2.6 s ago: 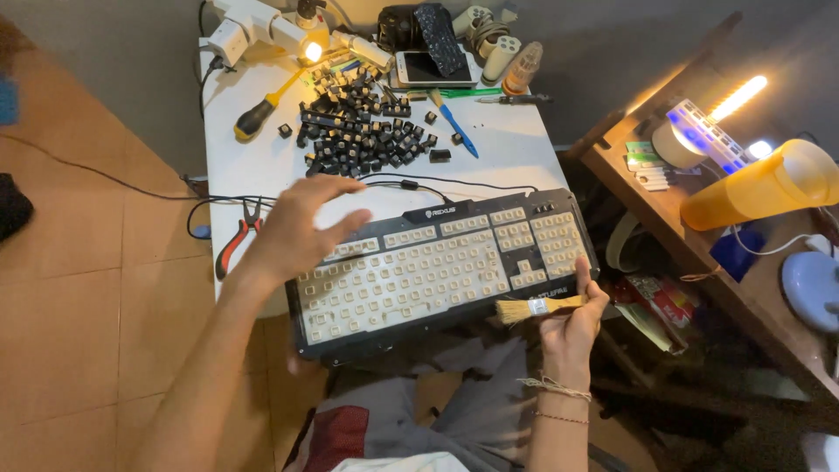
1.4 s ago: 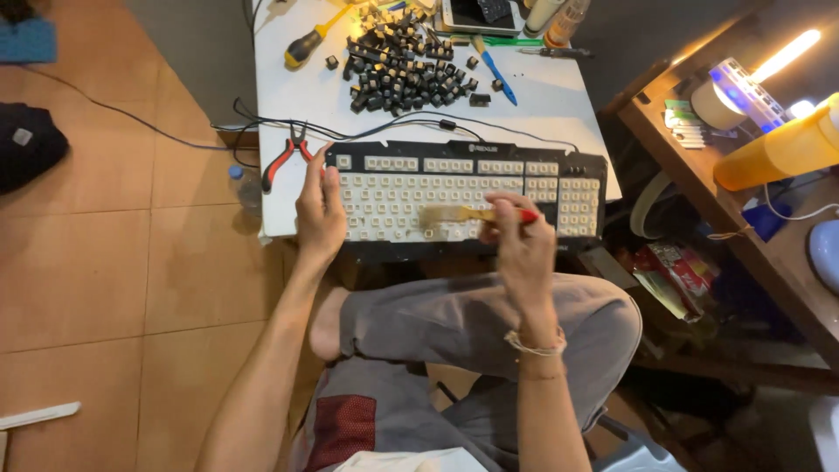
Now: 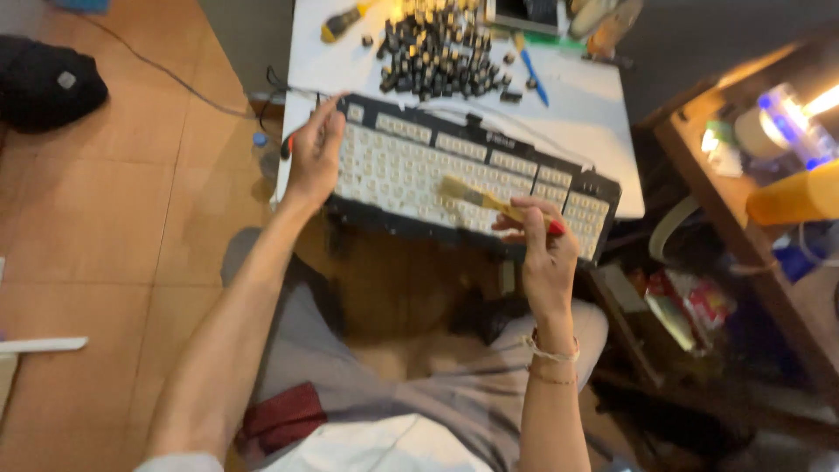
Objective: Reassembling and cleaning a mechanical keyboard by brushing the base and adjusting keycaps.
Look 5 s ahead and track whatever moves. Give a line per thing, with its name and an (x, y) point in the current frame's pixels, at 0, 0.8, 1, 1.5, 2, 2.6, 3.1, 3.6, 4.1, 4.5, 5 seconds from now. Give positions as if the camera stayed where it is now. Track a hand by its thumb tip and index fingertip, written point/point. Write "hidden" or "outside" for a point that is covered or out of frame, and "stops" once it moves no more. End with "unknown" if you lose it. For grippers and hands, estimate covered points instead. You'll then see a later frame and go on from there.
black keyboard without keycaps: (461, 184) (451, 205) (448, 203) (448, 212) (452, 205) (453, 184) (456, 169) (477, 168) (489, 165) (491, 165) (488, 153)
wooden brush with red tip: (498, 206) (398, 190) (375, 203) (355, 195) (396, 215) (427, 198) (460, 202) (474, 206) (469, 211) (458, 211) (459, 185)
left hand: (338, 118)/(347, 97) (354, 121)/(366, 100) (354, 120)/(366, 101) (356, 122)/(371, 106) (354, 118)/(368, 105) (339, 112)/(350, 95) (323, 111)/(330, 97) (394, 160)/(338, 119) (404, 217)/(364, 118) (397, 232)/(374, 123) (393, 210)/(371, 105)
right hand: (534, 206)/(512, 200) (403, 202)/(395, 184) (378, 212)/(369, 202) (360, 208)/(351, 194) (398, 217)/(387, 211) (439, 207)/(428, 197) (468, 218)/(462, 202) (482, 223)/(476, 205) (476, 225)/(478, 206) (467, 226)/(466, 205) (468, 198)/(467, 179)

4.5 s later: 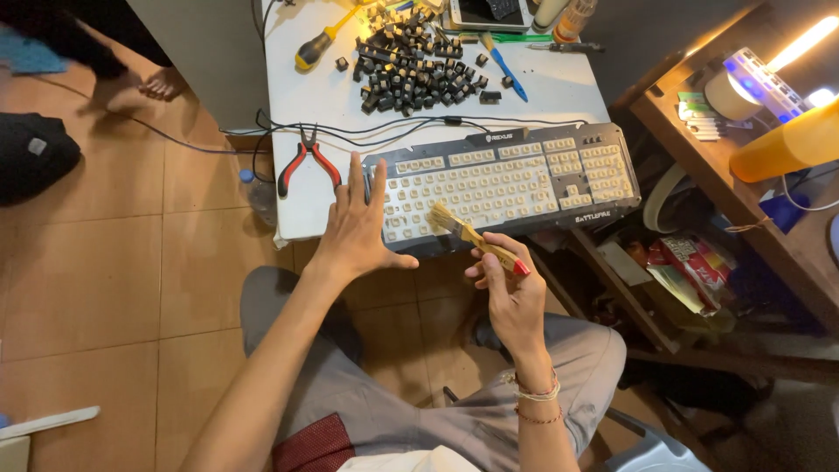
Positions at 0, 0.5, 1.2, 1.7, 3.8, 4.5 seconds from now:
wooden brush with red tip: (478, 241) (476, 217) (458, 168) (449, 172) (436, 185) (459, 187)
left hand: (414, 265)/(377, 161) (406, 244)/(373, 145) (407, 240)/(366, 148) (406, 239)/(370, 150) (416, 414)/(419, 411) (438, 312)/(437, 312)
right hand: (489, 255)/(485, 234) (488, 228)/(483, 209) (472, 170)/(464, 161) (463, 172)/(455, 162) (444, 217)/(436, 209) (468, 202)/(468, 183)

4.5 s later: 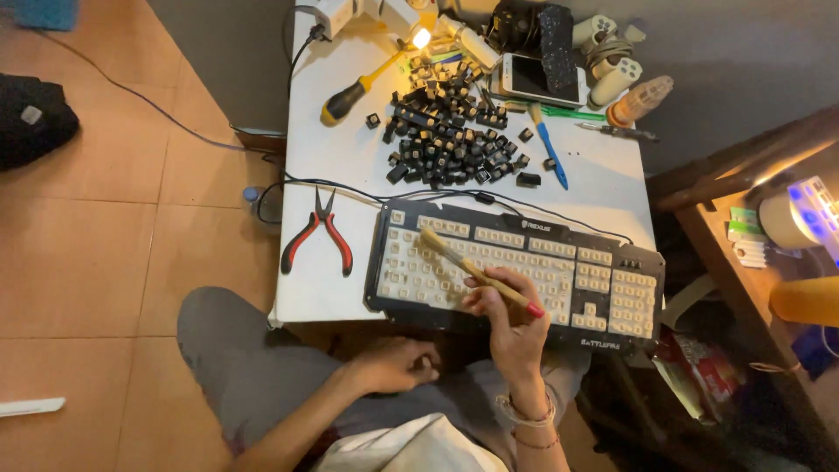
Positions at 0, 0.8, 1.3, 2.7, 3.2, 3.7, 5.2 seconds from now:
wooden brush with red tip: (478, 274) (455, 274) (447, 259) (463, 266) (446, 263) (425, 281) (419, 244)
red and black pliers: (320, 227) (296, 226) (320, 184) stops
left hand: (429, 375)/(428, 371) (340, 244)/(330, 215) (348, 217)/(355, 198) (196, 207)/(286, 167) (344, 231)/(367, 192) (333, 227)/(361, 189) (336, 227)/(362, 186)
right hand: (486, 293)/(490, 272) (460, 286)/(457, 267) (455, 270)/(447, 254) (465, 275)/(460, 261) (448, 274)/(443, 258) (428, 283)/(421, 275) (420, 250)/(408, 244)

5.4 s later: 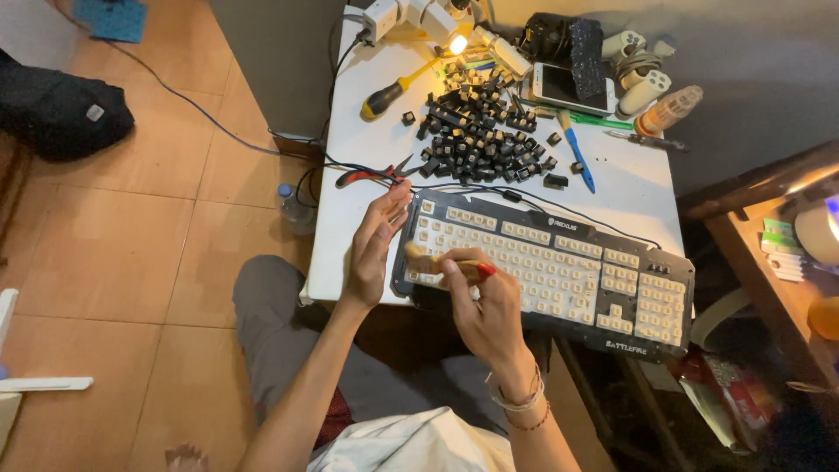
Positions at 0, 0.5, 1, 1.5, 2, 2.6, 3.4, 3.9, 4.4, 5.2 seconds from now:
wooden brush with red tip: (450, 265) (456, 240) (453, 264) (477, 255) (450, 261) (455, 240) (443, 267) (460, 258) (485, 252) (486, 299)
left hand: (384, 223)/(405, 187) (386, 222)/(407, 187) (344, 222)/(405, 192) (356, 217)/(413, 195) (359, 221)/(413, 198) (365, 221)/(411, 193) (368, 222)/(408, 190) (366, 220)/(405, 187) (372, 222)/(410, 191) (420, 230)/(429, 206)
right hand: (447, 261)/(438, 262) (457, 249)/(448, 234) (456, 269)/(444, 263) (476, 262)/(467, 245) (446, 271)/(438, 254) (448, 248)/(443, 227) (441, 258)/(430, 267) (459, 252)/(446, 257) (480, 255)/(469, 240) (485, 310)/(478, 292)

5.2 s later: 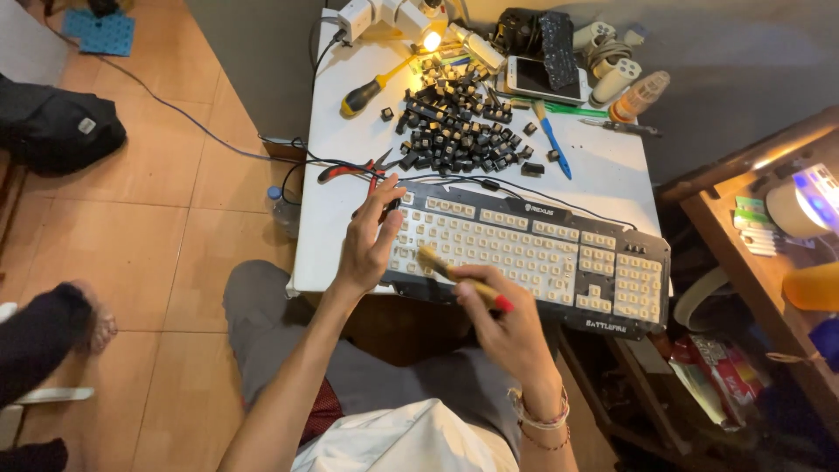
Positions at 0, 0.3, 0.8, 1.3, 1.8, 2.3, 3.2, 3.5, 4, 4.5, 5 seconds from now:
black keyboard without keycaps: (522, 257) (530, 264) (534, 273) (529, 267) (526, 264) stops
wooden brush with red tip: (464, 279) (493, 297) (501, 309) (607, 310) (540, 306) (504, 295) (468, 273) (461, 270) (463, 277) (453, 290) (451, 283)
left hand: (398, 218)/(407, 195) (416, 226)/(410, 198) (429, 239)/(418, 205) (449, 275)/(441, 220) (460, 287)/(427, 206) (425, 240)/(417, 200) (389, 232)/(411, 193) (388, 234)/(410, 194) (391, 232)/(411, 194) (381, 229)/(409, 190) (376, 225)/(405, 189)
right hand: (464, 289)/(457, 273) (488, 313)/(485, 288) (497, 319)/(488, 301) (609, 314)/(609, 298) (539, 303)/(537, 298) (501, 295)/(494, 287) (465, 279)/(458, 272) (461, 276)/(453, 267) (462, 276)/(450, 274) (450, 284)/(443, 286) (446, 284)/(435, 279)

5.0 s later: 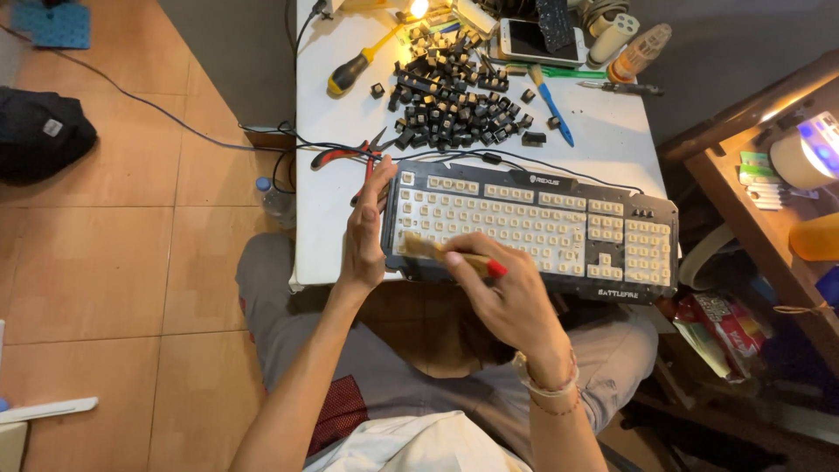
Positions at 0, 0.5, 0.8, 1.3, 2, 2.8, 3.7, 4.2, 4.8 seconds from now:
black keyboard without keycaps: (528, 229) (532, 229) (529, 228) (535, 232) (529, 245) (522, 282) (525, 278) stops
wooden brush with red tip: (454, 257) (434, 267) (503, 278) (534, 268) (545, 308) (543, 340) (477, 295) (449, 289) (490, 301)
left hand: (370, 202)/(398, 161) (372, 202)/(399, 162) (376, 204)/(401, 160) (393, 206)/(404, 166) (435, 192)/(394, 168) (434, 190)/(423, 194) (426, 191)/(433, 188) (422, 194)/(440, 180) (415, 196)/(437, 184)
right hand: (449, 259)/(437, 255) (441, 273)/(426, 264) (497, 273)/(484, 276) (532, 266)/(519, 262) (555, 310)/(542, 301) (551, 340)/(541, 330) (473, 302)/(473, 287) (443, 301)/(441, 279) (481, 311)/(475, 289)

